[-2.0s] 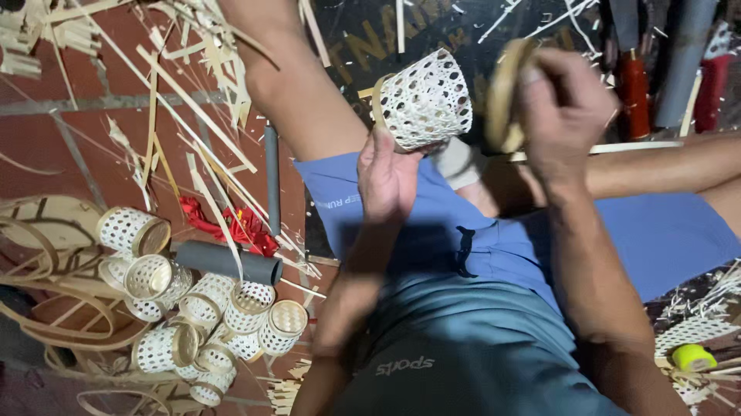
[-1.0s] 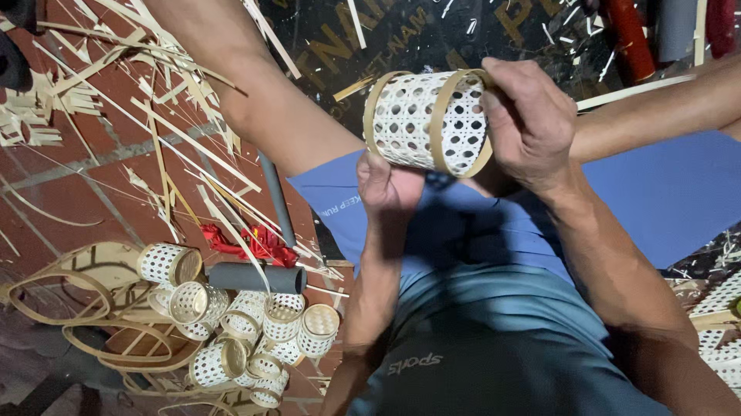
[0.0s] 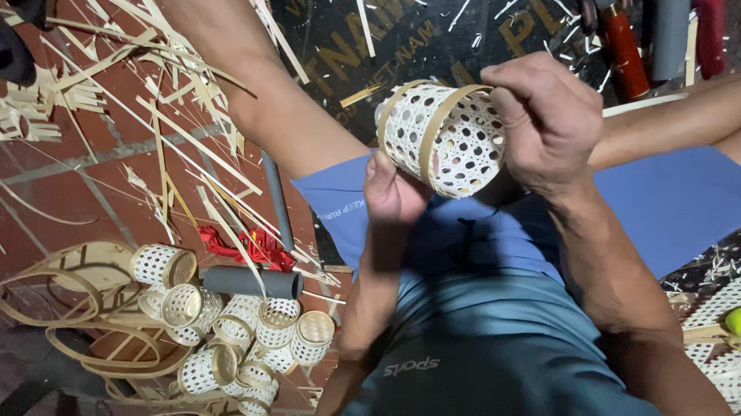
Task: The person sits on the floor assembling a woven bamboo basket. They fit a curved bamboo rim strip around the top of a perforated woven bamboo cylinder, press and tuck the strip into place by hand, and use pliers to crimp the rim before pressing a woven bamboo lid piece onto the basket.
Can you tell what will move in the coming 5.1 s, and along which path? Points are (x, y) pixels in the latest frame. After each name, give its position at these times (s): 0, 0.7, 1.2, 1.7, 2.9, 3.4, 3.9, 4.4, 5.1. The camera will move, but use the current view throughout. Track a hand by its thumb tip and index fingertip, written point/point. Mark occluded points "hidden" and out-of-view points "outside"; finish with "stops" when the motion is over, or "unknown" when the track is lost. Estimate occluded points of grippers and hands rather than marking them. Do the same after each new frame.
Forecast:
white perforated woven bamboo cylinder: (442, 136) (496, 141) (506, 157) (452, 98) (494, 109) (498, 161) (481, 170) (482, 164) (486, 202)
tan bamboo rim ring: (465, 140) (506, 185) (515, 208) (473, 120) (502, 129) (505, 203) (486, 213) (486, 206) (503, 248)
left hand: (380, 159)/(410, 128) (467, 244)/(441, 74) (490, 235)/(470, 84) (445, 148)/(382, 72) (479, 167)/(464, 59) (485, 225)/(479, 119) (463, 223)/(461, 132) (462, 204)/(466, 122) (449, 218)/(472, 154)
right hand: (492, 84)/(493, 74) (514, 188)/(519, 81) (550, 232)/(532, 91) (523, 101)/(526, 74) (528, 145)/(539, 30) (530, 206)/(534, 76) (512, 222)/(529, 100) (501, 213)/(505, 101) (547, 261)/(507, 139)

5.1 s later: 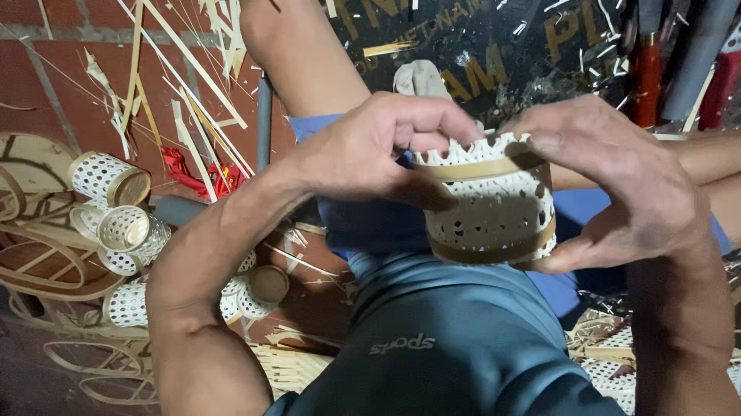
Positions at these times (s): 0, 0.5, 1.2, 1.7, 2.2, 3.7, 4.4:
white perforated woven bamboo cylinder: (486, 199) (487, 184) (465, 107) (496, 68) (496, 69) (484, 80) (469, 122)
tan bamboo rim ring: (491, 245) (501, 223) hidden hidden hidden hidden (463, 152)
left hand: (445, 206)/(485, 150) (431, 189)/(451, 178) (459, 190)/(469, 163) (486, 112)/(492, 104) (484, 115)/(480, 116) (467, 111)/(466, 113) (452, 127)/(469, 104)
right hand: (523, 265)/(531, 143) (530, 236)/(512, 106) (468, 174)/(528, 77) (519, 75)/(533, 38) (517, 89)/(533, 28) (519, 119)/(508, 104) (495, 119)/(496, 94)

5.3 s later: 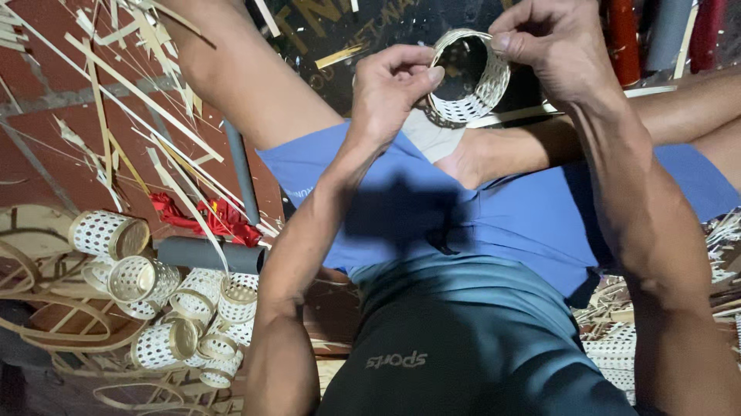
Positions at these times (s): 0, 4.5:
white perforated woven bamboo cylinder: (468, 79) (451, 23)
left hand: (441, 73)/(438, 58) (408, 12)/outside
right hand: (493, 41)/(493, 37) (487, 8)/outside

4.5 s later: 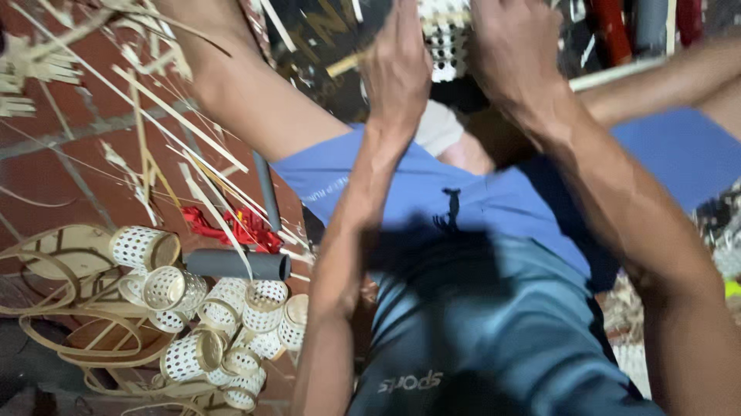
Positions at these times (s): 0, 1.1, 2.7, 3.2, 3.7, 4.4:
white perforated woven bamboo cylinder: (447, 37) (440, 34) (456, 41) (455, 42) (440, 10) (440, 10)
left hand: (408, 32)/outside (422, 64)/(409, 52) (426, 25)/(427, 10) unknown
right hand: (478, 20)/outside (485, 33)/(487, 32) unknown

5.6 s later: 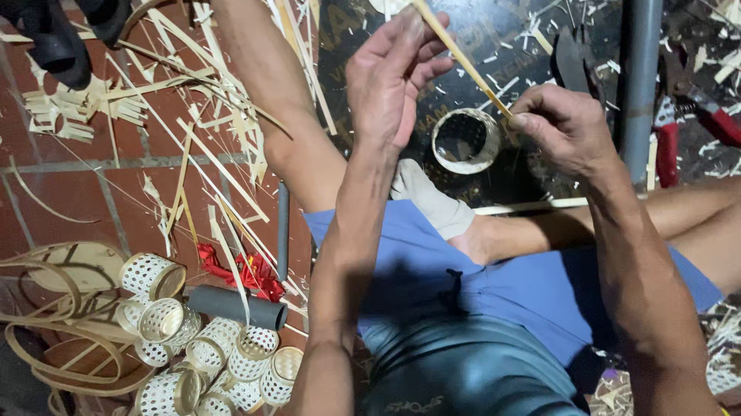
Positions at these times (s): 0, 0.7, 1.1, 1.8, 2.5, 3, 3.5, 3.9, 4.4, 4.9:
white perforated woven bamboo cylinder: (465, 141) (465, 141) (465, 141) (465, 141) (465, 141) (465, 154) (472, 161) (472, 161) (472, 161) (464, 161)
thin flexible bamboo strip: (463, 60) (519, 149) (476, 171) (495, 192) (506, 216) (602, 180) (532, 191) (524, 193) (472, 141) (462, 135)
left hand: (408, 28)/(425, 11) (391, 85)/(413, 71) (361, 143)/(377, 132) (371, 158)/(396, 169) (387, 185)/(407, 174) (456, 123)/(463, 117) (419, 160)/(438, 144) (391, 184)/(405, 167) (454, 225)/(465, 210) (457, 201)/(462, 192)
right hand: (512, 119)/(515, 122) (654, 140)/(630, 137) (663, 164)/(632, 184) (701, 157)/(648, 185) (658, 206)/(641, 229) (728, 222)/(725, 231) (704, 205)/(685, 208) (662, 157)/(633, 168) (510, 208)/(501, 196) (499, 204)/(493, 192)

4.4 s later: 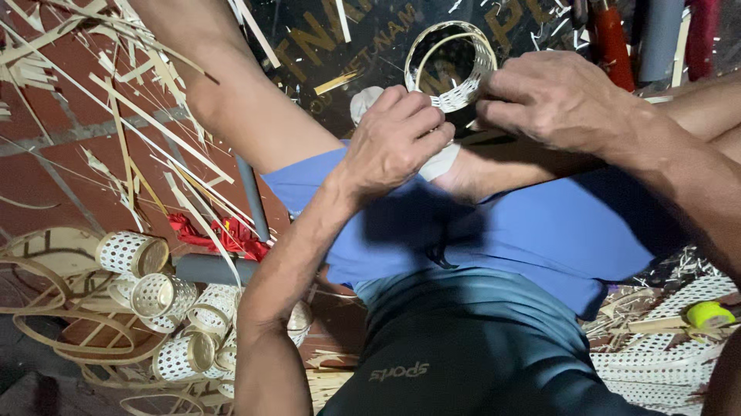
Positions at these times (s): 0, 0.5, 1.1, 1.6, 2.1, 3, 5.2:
white perforated woven bamboo cylinder: (450, 67) (441, 66) (435, 63) (436, 70) (455, 59) (461, 69) (471, 61)
thin flexible bamboo strip: (452, 38) (440, 31) (435, 31) (435, 36) (457, 26) (466, 42) hidden
left hand: (438, 149)/(449, 130) (440, 120)/(444, 108) (430, 100)/(431, 95) (431, 123)/(435, 102) (444, 112)/(462, 68) (453, 127)/(461, 111) (463, 108)/(492, 94)
right hand: (503, 120)/(492, 106) (491, 116)/(483, 102) (487, 111)/(474, 99) (487, 115)/(479, 104) (478, 102)/(474, 88) (512, 101)/(490, 94) (504, 51)/(517, 28)

